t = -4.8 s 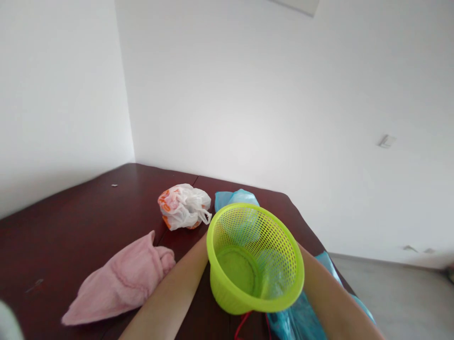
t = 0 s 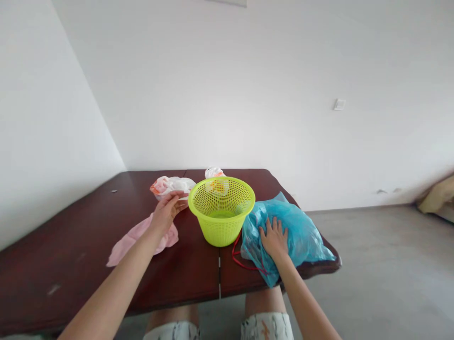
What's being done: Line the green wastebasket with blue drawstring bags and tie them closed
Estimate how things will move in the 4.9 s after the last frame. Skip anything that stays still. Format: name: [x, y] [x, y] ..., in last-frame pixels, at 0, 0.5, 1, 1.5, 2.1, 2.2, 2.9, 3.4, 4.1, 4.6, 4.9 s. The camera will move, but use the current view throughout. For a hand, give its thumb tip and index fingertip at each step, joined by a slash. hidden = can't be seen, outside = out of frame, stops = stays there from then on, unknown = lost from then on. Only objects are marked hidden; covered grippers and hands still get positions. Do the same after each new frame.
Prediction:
left hand: [182, 196]/[183, 195] [194, 247]/[197, 246] [194, 249]/[198, 246] [191, 250]/[197, 247] [189, 248]/[194, 241] [189, 248]/[195, 241] [191, 250]/[197, 242] stops

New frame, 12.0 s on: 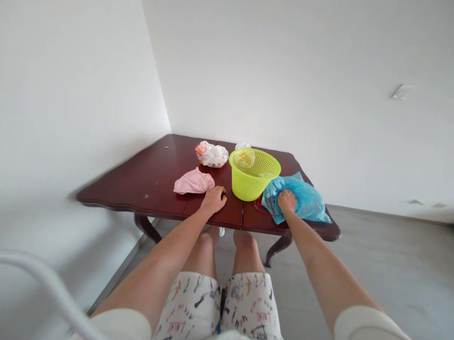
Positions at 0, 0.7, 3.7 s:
blue drawstring bag: [297, 197] [294, 200] [256, 308]
left hand: [223, 196]/[226, 193] [223, 196]/[225, 193] [265, 274]/[264, 257]
right hand: [283, 193]/[281, 194] [284, 187]/[281, 190] [260, 277]/[257, 262]

